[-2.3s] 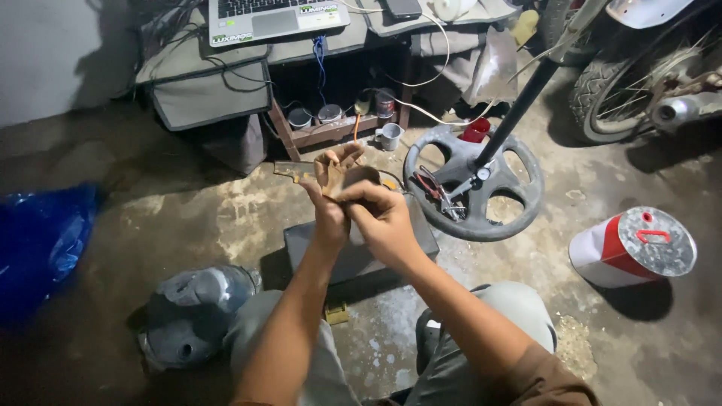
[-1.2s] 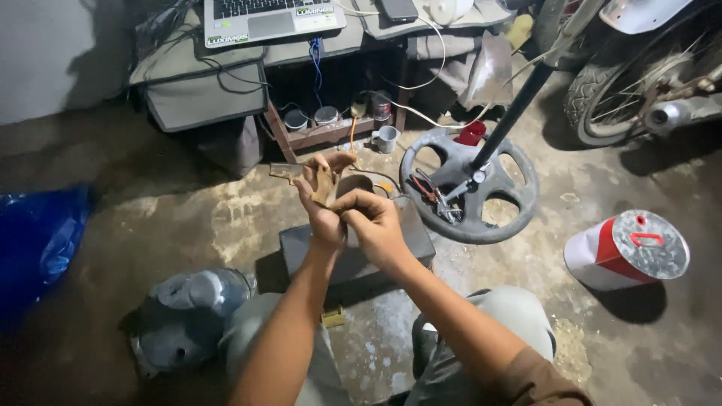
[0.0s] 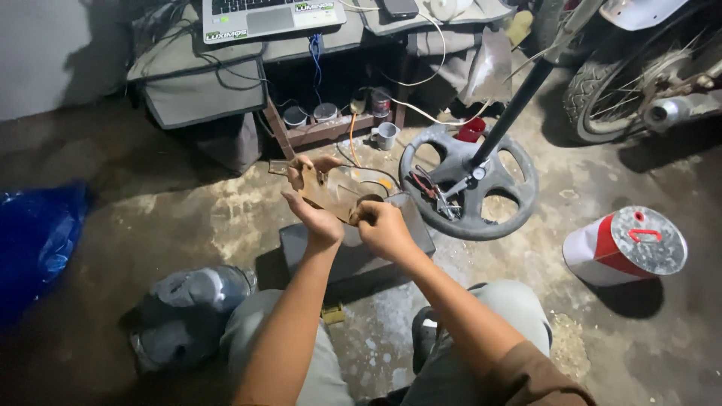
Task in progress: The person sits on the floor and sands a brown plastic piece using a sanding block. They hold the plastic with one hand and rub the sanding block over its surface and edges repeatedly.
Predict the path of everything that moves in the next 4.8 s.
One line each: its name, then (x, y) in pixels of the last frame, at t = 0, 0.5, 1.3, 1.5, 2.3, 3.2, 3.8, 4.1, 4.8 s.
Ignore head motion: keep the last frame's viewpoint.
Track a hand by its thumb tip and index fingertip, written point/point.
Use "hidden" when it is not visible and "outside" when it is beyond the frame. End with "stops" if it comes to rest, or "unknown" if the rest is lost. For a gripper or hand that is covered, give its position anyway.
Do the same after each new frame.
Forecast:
brown translucent plastic piece: (334, 197) (330, 198) (342, 196) (343, 191) (325, 186) stops
curled brown sandpaper: (367, 208) (360, 205) (367, 221) (359, 216) (352, 214) (354, 216) (358, 219) (366, 221) (356, 214)
left hand: (280, 193)/(311, 168) (278, 191)/(309, 166) (275, 187)/(317, 161) (274, 181)/(319, 156) (251, 162)/(298, 148) (249, 162)/(293, 148) (243, 162)/(286, 148) (242, 163)/(286, 149) (250, 168)/(293, 153)
right hand: (364, 222)/(352, 222) (354, 223)/(340, 219) (365, 234)/(356, 232) (353, 221)/(344, 220) (350, 221)/(340, 220) (352, 223)/(344, 220) (354, 232)/(345, 221) (364, 249)/(356, 232) (352, 233)/(343, 226)

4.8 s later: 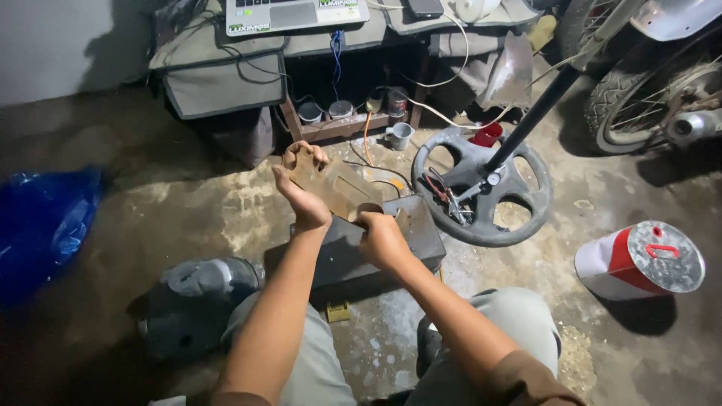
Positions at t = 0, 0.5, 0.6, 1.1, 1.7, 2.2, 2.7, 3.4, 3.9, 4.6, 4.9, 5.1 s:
curled brown sandpaper: (368, 213) (378, 217) (370, 212) (384, 222) (373, 212) (366, 215) (371, 216) (372, 208) (367, 194) (363, 185) stops
left hand: (268, 163)/(310, 149) (266, 164)/(303, 150) (271, 164)/(308, 150) (261, 163)/(301, 149) (275, 168)/(314, 152) (281, 173)/(318, 154) (282, 171)/(321, 152) (279, 172)/(320, 154) (296, 175)/(334, 155) (298, 176)/(332, 156) (310, 184)/(341, 165) (305, 187)/(334, 170)
right hand: (363, 232)/(354, 224) (371, 243)/(365, 236) (364, 241)/(356, 230) (376, 245)/(371, 236) (366, 239)/(360, 227) (353, 241)/(351, 226) (361, 235)/(359, 222) (362, 223)/(351, 220) (354, 210)/(343, 207) (351, 200)/(333, 198) (352, 198)/(335, 195) (351, 207)/(340, 207)

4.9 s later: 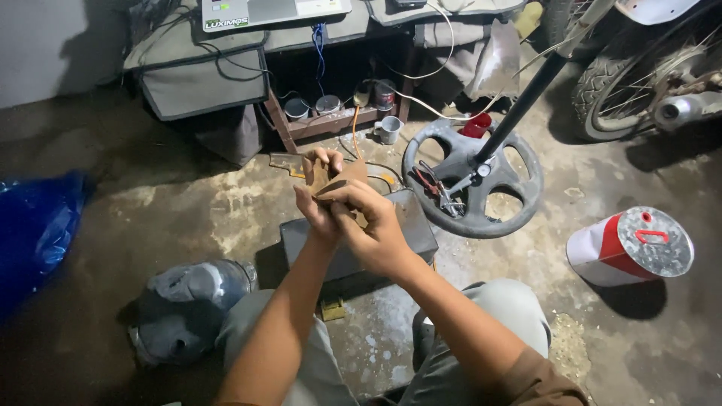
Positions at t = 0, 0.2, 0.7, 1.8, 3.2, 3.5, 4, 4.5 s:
curled brown sandpaper: (347, 180) (348, 186) (363, 202) (366, 211) (372, 213) (371, 215) (355, 211) (371, 216)
left hand: (292, 186)/(325, 164) (288, 189)/(318, 170) (266, 175)/(300, 159) (262, 172)/(300, 156) (265, 172)/(305, 156) (266, 173)/(306, 157) (264, 170)/(304, 154) (260, 171)/(300, 155)
right hand: (337, 199)/(319, 196) (337, 208)/(325, 209) (357, 221)/(345, 222) (362, 230)/(350, 223) (364, 234)/(356, 224) (364, 239)/(356, 226) (352, 236)/(342, 222) (365, 236)/(356, 228)

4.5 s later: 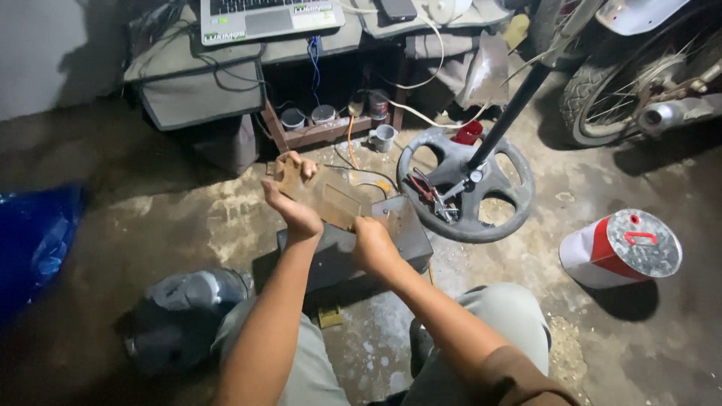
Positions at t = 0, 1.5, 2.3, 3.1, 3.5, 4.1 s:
brown translucent plastic piece: (331, 198) (329, 194) (320, 182) (311, 178) stops
left hand: (260, 178)/(298, 163) (260, 173)/(293, 154) (245, 161)/(289, 144) (228, 148)/(271, 138) (237, 152)/(279, 140) (233, 153)/(278, 139)
right hand: (362, 242)/(353, 234) (352, 243)/(346, 233) (347, 237)/(336, 219) (363, 244)/(356, 231) stops

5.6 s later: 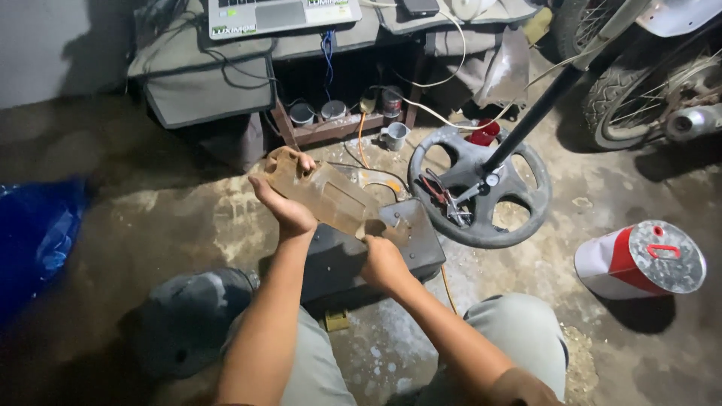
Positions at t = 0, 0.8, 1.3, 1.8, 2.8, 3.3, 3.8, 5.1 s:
curled brown sandpaper: (372, 230) (387, 238) (371, 232) (387, 241) (373, 224) (358, 221) (356, 223) (367, 223)
left hand: (247, 177)/(293, 156) (244, 177)/(293, 154) (248, 176)/(293, 155) (242, 179)/(290, 155) (256, 184)/(292, 164) (261, 188)/(292, 168) (278, 196)/(306, 174) (264, 193)/(292, 172)
right hand: (370, 265)/(366, 245) (375, 270)/(377, 254) (368, 269)/(367, 244) (374, 264)/(373, 257) (366, 253)/(365, 238) (349, 248)/(348, 229) (351, 252)/(341, 232) (378, 234)/(375, 244)

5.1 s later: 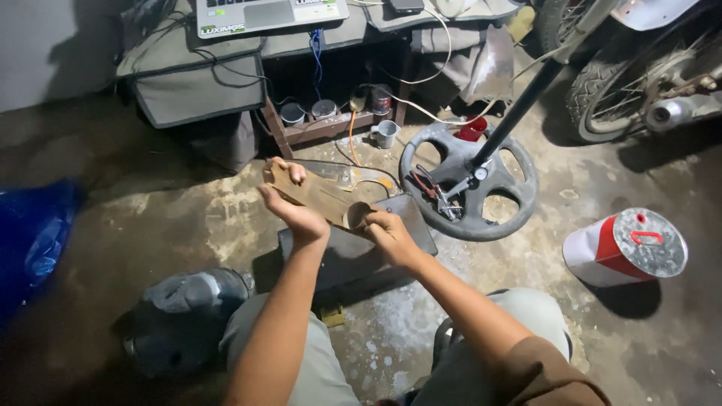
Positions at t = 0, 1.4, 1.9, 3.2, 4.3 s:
brown translucent plastic piece: (325, 201) (329, 212) (333, 213) (329, 205) (324, 202)
left hand: (256, 185)/(284, 165) (274, 174)/(300, 197) (279, 170)/(308, 192) (264, 170)/(291, 195) (241, 192)/(285, 175)
right hand: (371, 226)/(367, 236) (365, 215)/(356, 233) (362, 212)/(344, 222) (370, 234)/(357, 223) (361, 248)/(344, 232)

